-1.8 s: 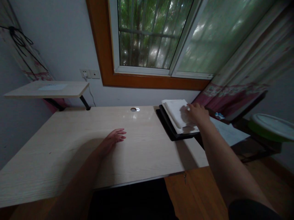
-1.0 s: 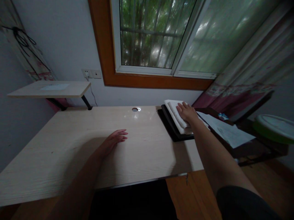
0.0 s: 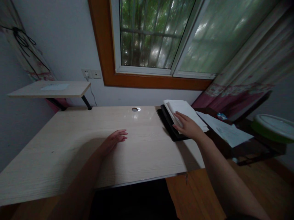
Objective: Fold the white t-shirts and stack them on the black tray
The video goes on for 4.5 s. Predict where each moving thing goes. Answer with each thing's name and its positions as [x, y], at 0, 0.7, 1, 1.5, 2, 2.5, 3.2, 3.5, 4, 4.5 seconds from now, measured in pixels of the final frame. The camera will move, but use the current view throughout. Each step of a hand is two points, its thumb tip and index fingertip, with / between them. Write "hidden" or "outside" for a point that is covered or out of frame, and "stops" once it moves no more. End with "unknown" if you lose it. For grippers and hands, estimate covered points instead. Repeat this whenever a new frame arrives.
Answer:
left hand: [122, 136]/[126, 132] [121, 136]/[126, 132] [122, 136]/[126, 132] [122, 136]/[126, 132] [121, 135]/[125, 131] [120, 135]/[124, 131] [125, 140]/[125, 128] [120, 144]/[122, 131] [124, 143]/[124, 129] [124, 144]/[124, 130]
right hand: [175, 125]/[174, 114] [182, 124]/[180, 120] [181, 126]/[181, 119] [180, 125]/[179, 120] [171, 121]/[174, 111] [174, 127]/[175, 117] [146, 144]/[143, 131] [132, 145]/[129, 131] [127, 142]/[126, 128] [126, 145]/[125, 130]

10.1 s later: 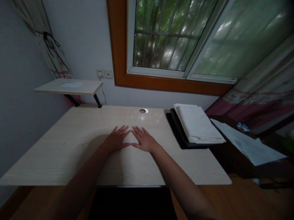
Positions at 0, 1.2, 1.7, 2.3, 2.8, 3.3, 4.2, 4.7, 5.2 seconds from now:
white t-shirt: [194, 121] [194, 121] [194, 121] [194, 121] [194, 121] [194, 121] [194, 121] [193, 121] [179, 118]

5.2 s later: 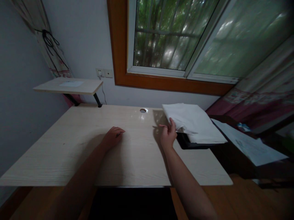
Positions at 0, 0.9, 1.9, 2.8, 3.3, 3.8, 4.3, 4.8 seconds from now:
white t-shirt: [181, 118] [134, 125] [130, 136] [125, 136] [125, 135] [128, 135] [133, 133] [134, 133]
left hand: [122, 134]/[125, 133] [121, 132]/[123, 127] [115, 128]/[117, 126] [116, 130]/[111, 119] [114, 127]/[111, 119] [120, 132]/[119, 124] [118, 134]/[118, 122] [117, 131]/[116, 122]
right hand: [166, 127]/[171, 119] [143, 134]/[141, 131] [141, 139]/[138, 134] [135, 144]/[131, 138] [138, 137]/[135, 136] [140, 139]/[133, 132] [157, 125]/[155, 124] [149, 130]/[147, 128]

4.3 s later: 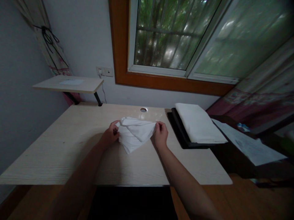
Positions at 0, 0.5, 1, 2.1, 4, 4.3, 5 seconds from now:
white t-shirt: [134, 132] [135, 132] [135, 130] [136, 138] [130, 134] stops
left hand: [119, 133]/[118, 121] [117, 130]/[116, 121] [114, 124]/[112, 120] [127, 139]/[131, 129] [101, 121]/[100, 126] [102, 120]/[102, 119] [122, 135]/[127, 131]
right hand: [158, 124]/[156, 124] [149, 130]/[148, 127] [138, 139]/[135, 134] unknown

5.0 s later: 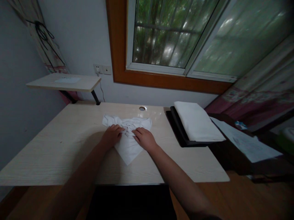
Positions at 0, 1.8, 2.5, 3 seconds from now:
white t-shirt: [128, 135] [139, 131] [134, 133] [132, 133]
left hand: [121, 134]/[125, 130] [109, 123]/[111, 122] [117, 132]/[118, 135] [125, 136]/[124, 134]
right hand: [134, 136]/[132, 132] [163, 125]/[166, 123] [167, 122]/[162, 123] [146, 130]/[144, 131]

